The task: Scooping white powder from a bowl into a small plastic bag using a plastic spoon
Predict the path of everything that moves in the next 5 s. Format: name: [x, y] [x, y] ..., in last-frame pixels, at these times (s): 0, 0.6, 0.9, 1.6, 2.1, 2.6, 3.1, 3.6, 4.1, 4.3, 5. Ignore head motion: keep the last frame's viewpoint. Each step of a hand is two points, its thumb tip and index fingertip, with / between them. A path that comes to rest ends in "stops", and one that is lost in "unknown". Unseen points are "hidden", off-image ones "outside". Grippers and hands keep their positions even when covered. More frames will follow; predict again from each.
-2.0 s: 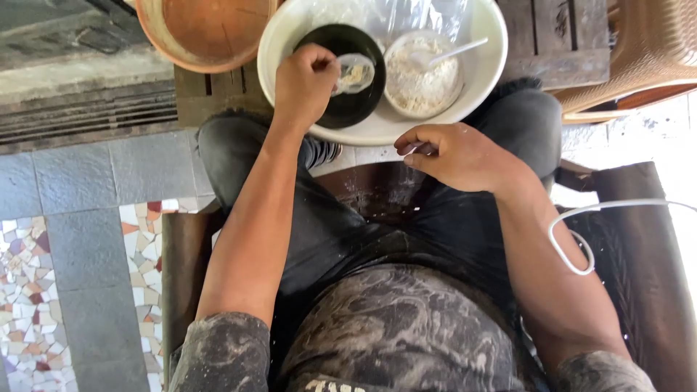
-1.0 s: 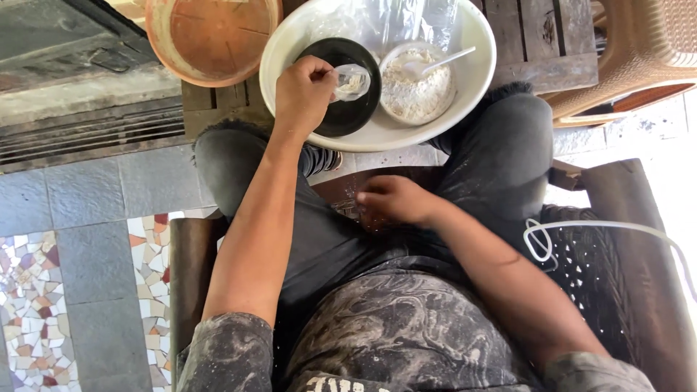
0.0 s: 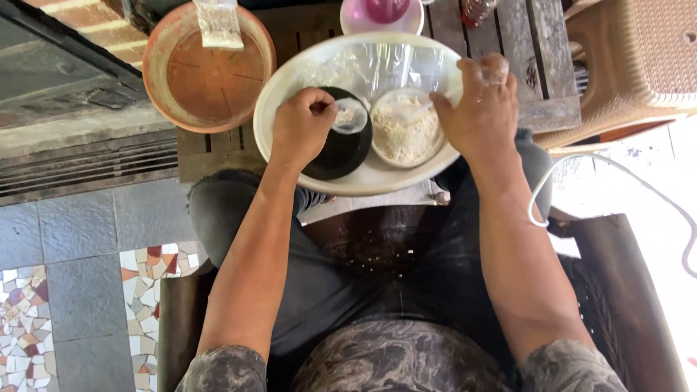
small clear plastic bag: [348, 117] [350, 113] [346, 112] [333, 123] [334, 117] [356, 94] [366, 90] [362, 90] [363, 89] stops
white plastic spoon: [421, 109] [412, 74] [419, 53] [428, 39] [423, 21] [445, 10] [443, 17] [436, 21] [435, 31] [438, 26] [437, 23]
left hand: [334, 111]/[334, 108] [336, 104]/[336, 104] [333, 103]/[331, 105] [318, 113]/[319, 119] [316, 116]/[316, 118] [340, 92]/[337, 98] [353, 86]/[344, 87] [346, 87]/[344, 88] [344, 83]/[354, 83] [349, 84]/[356, 80] [353, 85]/[362, 77]
right hand: [437, 99]/[462, 67] [417, 69]/[413, 76] [429, 54]/[422, 60] [432, 47]/[432, 57] [421, 47]/[415, 47] [454, 34]/[457, 24] [452, 31]/[459, 30] [436, 39]/[441, 42] [435, 46]/[438, 52] [439, 37]/[444, 40] [441, 35]/[443, 37]

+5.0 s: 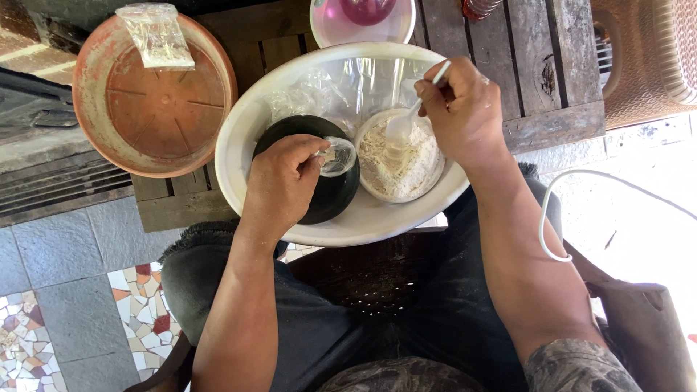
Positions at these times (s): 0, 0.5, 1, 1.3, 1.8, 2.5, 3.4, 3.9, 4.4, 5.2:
small clear plastic bag: [337, 157] [336, 156] [337, 157] [337, 158] [341, 158] [340, 158] [323, 153] [319, 156] [327, 161] [337, 164]
white plastic spoon: [416, 106] [422, 102] [419, 105] [421, 105] [429, 100] [389, 113] [414, 106] [414, 106] [416, 107] [437, 93]
left hand: [317, 156]/[328, 143] [318, 157]/[324, 141] [320, 158]/[330, 143] [320, 159]/[326, 142] [324, 159]/[331, 144] [326, 156]/[331, 141] [302, 156]/[310, 143] [295, 155]/[311, 144] [309, 158]/[302, 148] [318, 153]/[321, 156]
right hand: [424, 82]/[427, 87] [430, 76]/[436, 81] [426, 83]/[430, 85] [430, 79]/[435, 83] [440, 70]/[444, 78] [403, 92]/[410, 94] [420, 83]/[430, 84] [420, 82]/[428, 84] [423, 82]/[432, 82] [459, 65]/[456, 68]

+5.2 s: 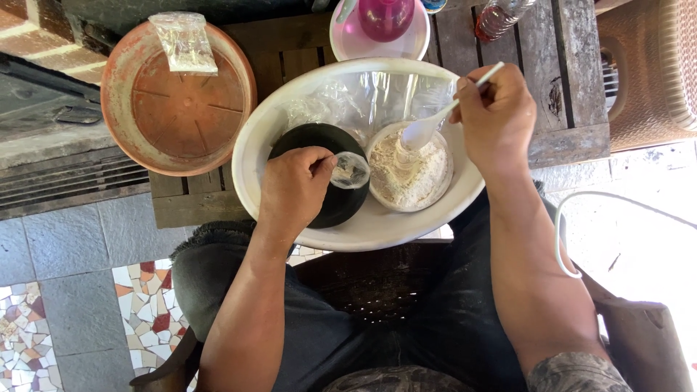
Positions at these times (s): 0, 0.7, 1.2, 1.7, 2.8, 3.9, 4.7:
small clear plastic bag: [350, 171] [342, 166] stops
white plastic spoon: [449, 108] [366, 160] hidden hidden [422, 118] [421, 126] [422, 125]
left hand: [332, 159]/[334, 163] [327, 156]/[327, 153] [317, 169]/[317, 160] [331, 162]/[327, 157] [325, 158]/[325, 157] stops
right hand: [472, 83]/[469, 86] [355, 161]/[357, 156] [351, 163]/[352, 163] [354, 156]/[356, 157] [429, 104]/[437, 101] [425, 108]/[428, 108] [428, 107]/[432, 106]

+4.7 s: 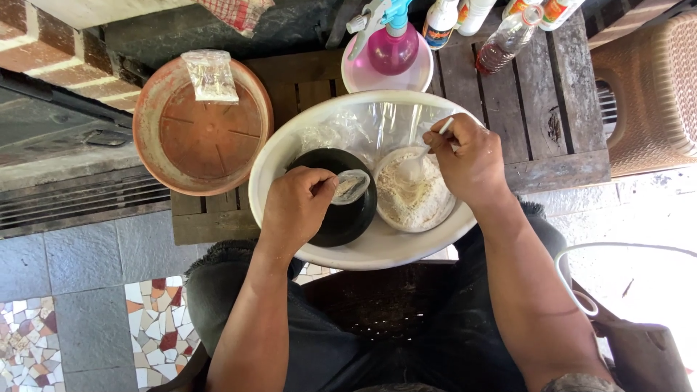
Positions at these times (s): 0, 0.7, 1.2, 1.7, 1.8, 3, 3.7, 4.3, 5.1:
white plastic spoon: [426, 150] [426, 149] [428, 147] [430, 148] [430, 147] [442, 141] [427, 149] stops
left hand: [334, 181]/[335, 182] [333, 182]/[335, 182] [334, 183]/[336, 182] [335, 183]/[336, 182] [334, 183]/[336, 182] [339, 184]/[340, 185] [339, 183]/[338, 186] [341, 185]/[339, 189] [350, 185]/[348, 190]
right hand: [432, 133]/[435, 133] [429, 131]/[434, 131] [432, 129]/[439, 130] [434, 127]/[440, 128] [436, 126]/[440, 127] [454, 122]/[459, 121] [432, 128]/[438, 129] [440, 124]/[445, 127] [446, 120]/[449, 123]

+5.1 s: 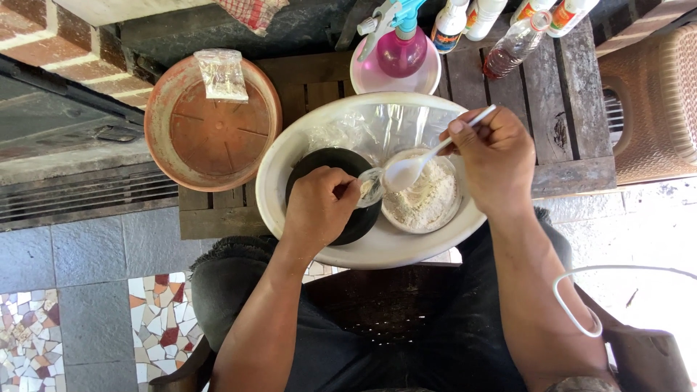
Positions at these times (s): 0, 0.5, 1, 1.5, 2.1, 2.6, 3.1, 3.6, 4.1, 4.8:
small clear plastic bag: [369, 187] [367, 182] [346, 177] [349, 179] stops
left hand: [356, 185]/[355, 189] [356, 178]/[355, 178] [330, 176]/[327, 176] stops
right hand: [454, 122]/[456, 126] [374, 185]/[370, 182] [443, 133]/[446, 131] [423, 140]/[421, 137] [426, 140]/[426, 137] [434, 141]/[437, 137] [432, 141]/[431, 139] [436, 140]/[433, 140] stops

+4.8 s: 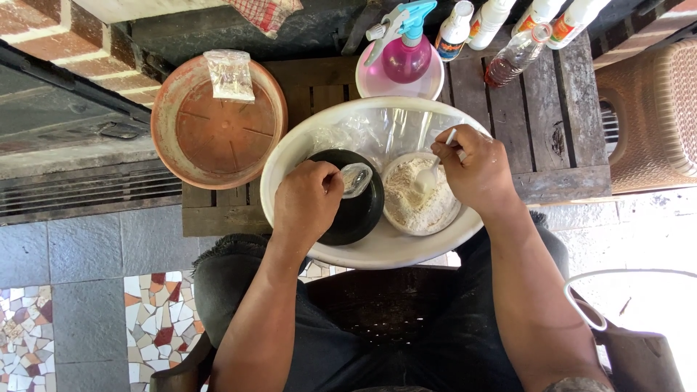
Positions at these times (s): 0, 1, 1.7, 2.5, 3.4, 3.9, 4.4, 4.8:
right hand: [439, 143]/[439, 146] [428, 144]/[431, 146] [430, 145]/[430, 146] [434, 143]/[437, 144] [436, 139]/[441, 138] stops

